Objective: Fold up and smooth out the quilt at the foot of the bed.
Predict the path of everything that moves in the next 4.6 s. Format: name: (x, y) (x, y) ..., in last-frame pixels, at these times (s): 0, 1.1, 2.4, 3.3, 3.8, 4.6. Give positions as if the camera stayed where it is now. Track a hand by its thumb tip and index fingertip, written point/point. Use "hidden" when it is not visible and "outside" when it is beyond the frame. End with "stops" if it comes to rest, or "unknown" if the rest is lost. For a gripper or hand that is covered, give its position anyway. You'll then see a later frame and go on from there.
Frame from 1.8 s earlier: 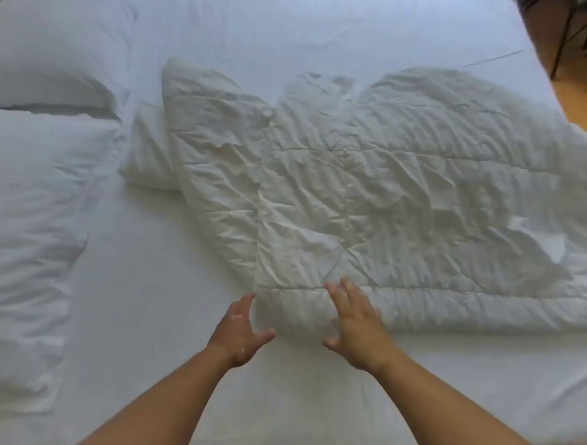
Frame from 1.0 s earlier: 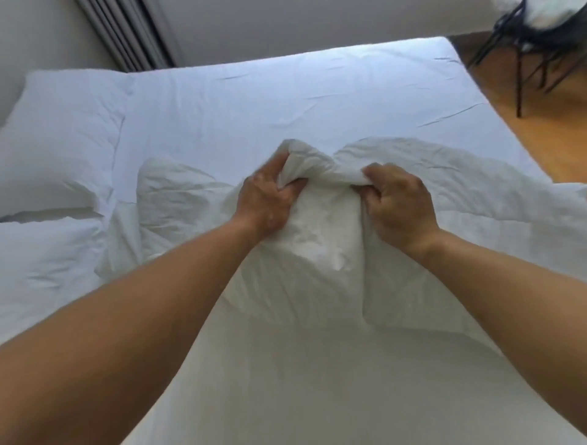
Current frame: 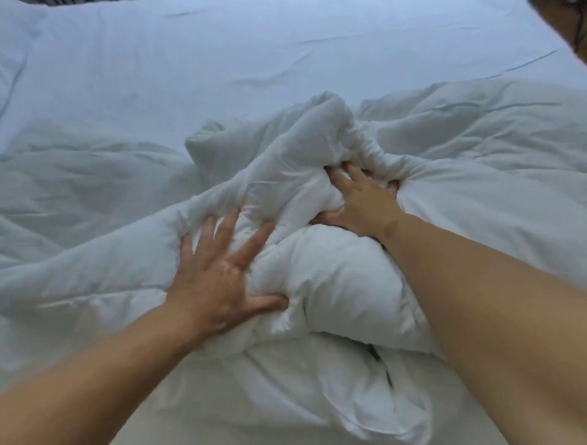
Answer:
white quilt: (330, 239) (308, 293) (300, 385) (282, 367) outside outside
left hand: (292, 305)/(271, 221) (65, 379)/(91, 373) outside outside outside outside
right hand: (307, 215)/(325, 161) (360, 384)/(320, 362) (295, 429)/(310, 323) outside outside outside

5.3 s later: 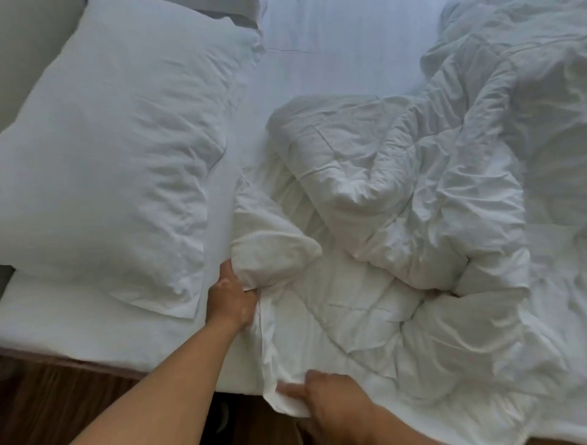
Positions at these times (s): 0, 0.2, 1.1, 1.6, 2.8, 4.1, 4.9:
white quilt: (449, 220) (431, 221) (399, 238) (452, 226) outside outside outside
left hand: (257, 280)/(235, 260) (232, 275)/(214, 255) (221, 360)/(216, 333) (395, 345)/(398, 306) outside outside outside
right hand: (297, 409)/(279, 380) (266, 301)/(292, 257) (332, 409)/(315, 409) (538, 364)/(562, 334) outside outside outside

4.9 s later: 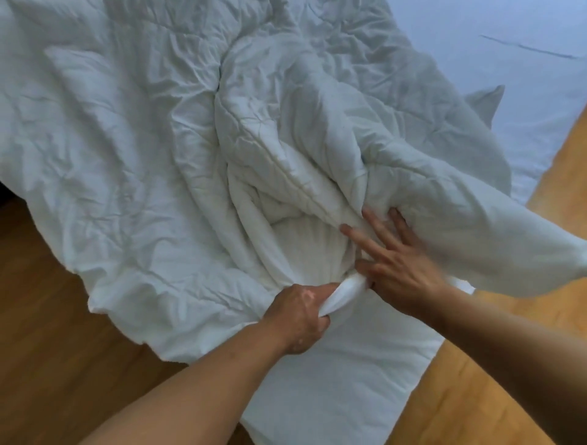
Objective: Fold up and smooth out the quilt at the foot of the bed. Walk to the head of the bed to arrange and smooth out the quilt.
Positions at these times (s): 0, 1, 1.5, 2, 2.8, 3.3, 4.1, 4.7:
white quilt: (248, 156) (280, 256) (342, 234) (347, 202) (221, 174) stops
left hand: (324, 310)/(345, 283) (419, 371)/(372, 313) (420, 341)/(418, 325) (493, 293)/(454, 251) outside/(551, 266) outside outside outside
right hand: (370, 283)/(365, 273) (437, 309)/(436, 245) (541, 212)/(510, 199) outside outside outside outside outside

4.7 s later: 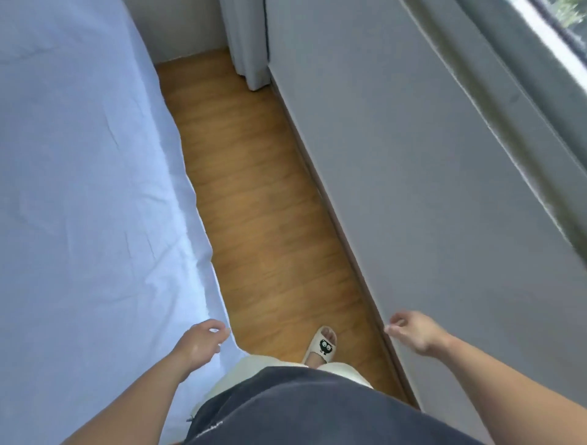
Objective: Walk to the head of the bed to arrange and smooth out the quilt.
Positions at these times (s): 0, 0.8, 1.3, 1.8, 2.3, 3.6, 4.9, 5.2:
left hand: (227, 330)/(227, 333) (169, 171)/(174, 175) (157, 122)/(163, 125) (93, 143)/(96, 146) (13, 182)/(17, 198) outside (56, 131)/(63, 139) (85, 143)/(82, 142)
right hand: (385, 326)/(391, 326) (259, 95)/(265, 98) (201, 31)/(210, 34) (69, 35)/(72, 38) outside outside (36, 108)/(44, 113) (59, 139)/(69, 143)

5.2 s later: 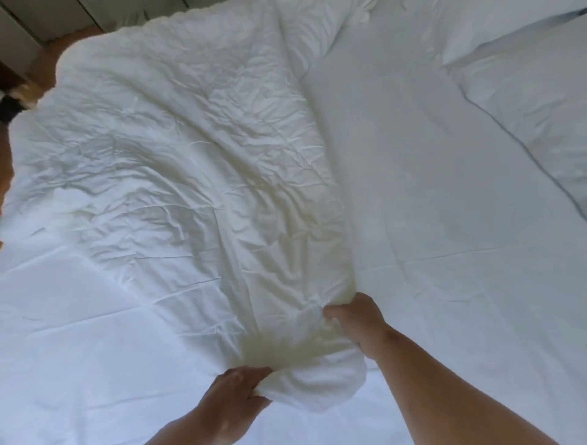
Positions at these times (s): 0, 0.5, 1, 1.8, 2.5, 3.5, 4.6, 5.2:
white quilt: (188, 170) (163, 136) (163, 160) (144, 157) (149, 180) (195, 193) (208, 188) (343, 204)
left hand: (277, 396)/(292, 377) (347, 268)/(318, 262) (212, 295)/(222, 251) (298, 333)/(273, 273) (243, 344)/(229, 357) (319, 336)/(319, 319) (338, 308)/(320, 244) (405, 317)/(365, 287)
right hand: (319, 314)/(332, 311) (332, 391)/(325, 333) (273, 301)/(293, 282) (332, 344)/(326, 340) (258, 269)/(253, 294) (329, 343)/(337, 366) (408, 298)/(406, 310) (434, 368)/(432, 390)

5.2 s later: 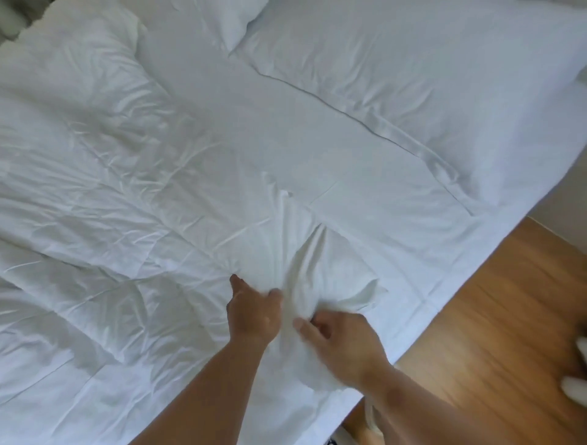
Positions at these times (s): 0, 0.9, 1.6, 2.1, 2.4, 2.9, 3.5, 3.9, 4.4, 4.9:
white quilt: (128, 239) (155, 204) (167, 208) (216, 189) (220, 190) (223, 177) (256, 159) (344, 197) (306, 186) (174, 228)
left hand: (276, 287)/(238, 281) (314, 301)/(308, 275) (305, 292)/(304, 269) (358, 225)/(349, 234) (352, 268)/(367, 264) (321, 217)/(336, 184) (365, 176)/(367, 161) (384, 135)/(377, 117) (388, 250)/(382, 220) (158, 383)/(159, 331)
right hand: (298, 318)/(314, 332) (392, 336)/(386, 291) (326, 319)/(338, 297) (448, 279)/(460, 254) (425, 318)/(437, 287) (380, 279)/(389, 268) (468, 241)/(475, 229) (503, 220)/(504, 232) (474, 247)/(474, 220) (342, 310)/(345, 289)

